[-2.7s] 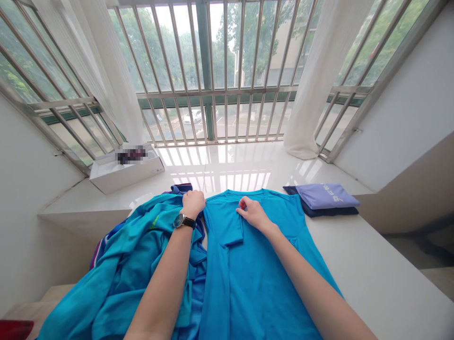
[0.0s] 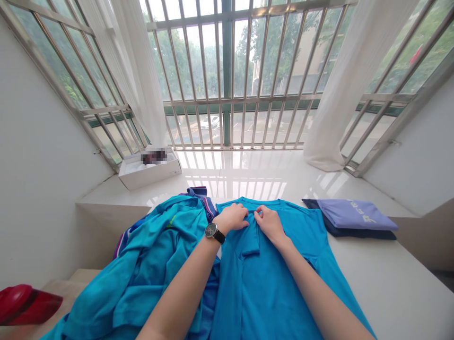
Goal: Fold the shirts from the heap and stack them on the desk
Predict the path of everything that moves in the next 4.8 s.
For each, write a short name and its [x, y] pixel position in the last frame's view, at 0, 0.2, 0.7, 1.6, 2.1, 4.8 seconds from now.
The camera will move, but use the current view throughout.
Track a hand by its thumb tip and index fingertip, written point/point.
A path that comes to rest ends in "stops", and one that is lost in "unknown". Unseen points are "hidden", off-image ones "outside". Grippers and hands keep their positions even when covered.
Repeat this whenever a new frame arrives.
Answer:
blue marathon T-shirt: [278, 286] [277, 286] [274, 308] [283, 323] [280, 329] [279, 318]
left hand: [248, 223]/[247, 217] [249, 230]/[246, 221] [243, 226]/[247, 219] [249, 233]/[247, 217] [242, 247]/[243, 229] [245, 226]/[245, 220]
right hand: [256, 212]/[255, 213] [256, 212]/[255, 211] [260, 225]/[261, 227] [258, 243]/[259, 249] outside outside

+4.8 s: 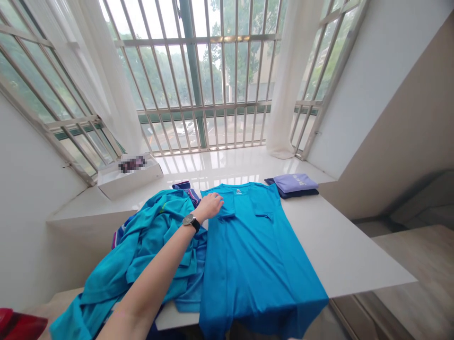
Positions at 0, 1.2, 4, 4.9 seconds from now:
blue marathon T-shirt: [252, 257] hidden outside [255, 247]

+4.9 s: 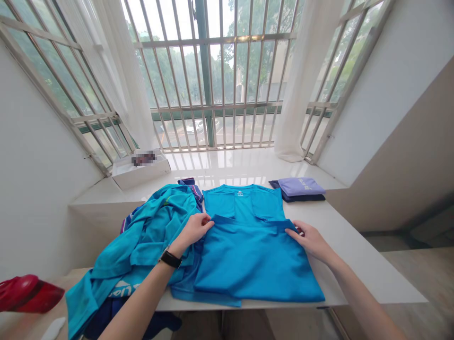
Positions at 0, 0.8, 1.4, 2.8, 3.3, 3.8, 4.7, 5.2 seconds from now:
blue marathon T-shirt: [252, 246] [249, 245] [250, 241] [244, 232] stops
left hand: [215, 222]/[212, 224] [204, 261]/[206, 248] [210, 229]/[213, 221] [211, 226]/[214, 228] [212, 231]/[210, 229] [214, 227]/[215, 221] [212, 230]/[213, 227] [213, 228]/[214, 226]
right hand: [286, 227]/[285, 228] [283, 225]/[285, 227] [279, 224]/[279, 223] [224, 229]/[214, 223] [220, 217]/[219, 222] [223, 227]/[215, 221] [220, 222]/[218, 219] [221, 224]/[215, 223]

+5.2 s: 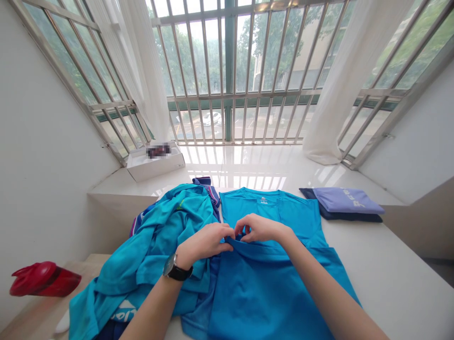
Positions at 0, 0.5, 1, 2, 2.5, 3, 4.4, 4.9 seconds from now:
left hand: [234, 247]/[235, 244] [235, 248]/[236, 245] [236, 247]/[235, 242] [239, 245]/[233, 245] [239, 236]/[234, 232] [237, 228]/[235, 219] [245, 237]/[242, 233] [243, 237]/[240, 235]
right hand: [243, 242]/[235, 239] [243, 242]/[237, 240] [245, 239]/[235, 240] [241, 238]/[241, 239] [245, 233]/[242, 235] [237, 239]/[249, 238] [322, 237]/[318, 237] [327, 252]/[330, 254]

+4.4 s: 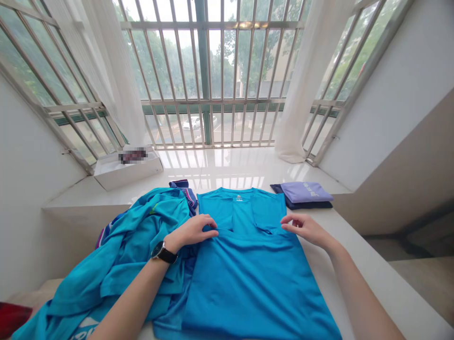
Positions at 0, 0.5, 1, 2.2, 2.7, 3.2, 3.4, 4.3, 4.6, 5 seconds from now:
left hand: [217, 233]/[216, 230] [215, 233]/[214, 232] [213, 234]/[214, 233] [235, 264]/[228, 233] [201, 205]/[205, 200] [202, 197]/[200, 195] [199, 198]/[200, 194] [209, 207]/[212, 202] stops
right hand: [281, 224]/[280, 225] [287, 237]/[290, 239] [291, 238]/[287, 233] [265, 247]/[265, 226] [245, 215]/[245, 202] [208, 205]/[204, 205] [210, 204]/[206, 204] [216, 202]/[213, 202] [213, 195]/[211, 196] [255, 183]/[253, 184]

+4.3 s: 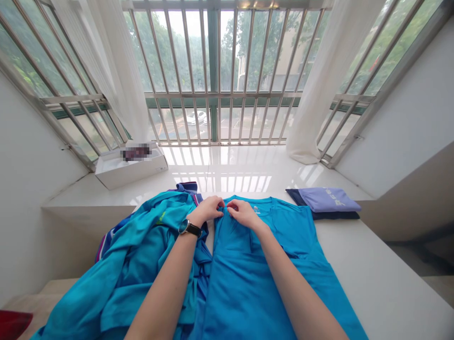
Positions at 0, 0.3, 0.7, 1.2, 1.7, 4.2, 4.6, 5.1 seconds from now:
blue marathon T-shirt: [268, 269] [268, 272] [264, 272] [265, 272] [266, 273] outside [299, 296] [284, 273]
left hand: [221, 214]/[224, 208] [221, 214]/[224, 209] [221, 211]/[224, 209] [221, 210]/[224, 209] [221, 211]/[225, 208] outside [237, 239]/[232, 238] [233, 229]/[228, 229]
right hand: [229, 209]/[226, 209] [227, 203]/[224, 203] [278, 191]/[274, 192] [304, 215]/[307, 216] [303, 214]/[299, 212] unknown

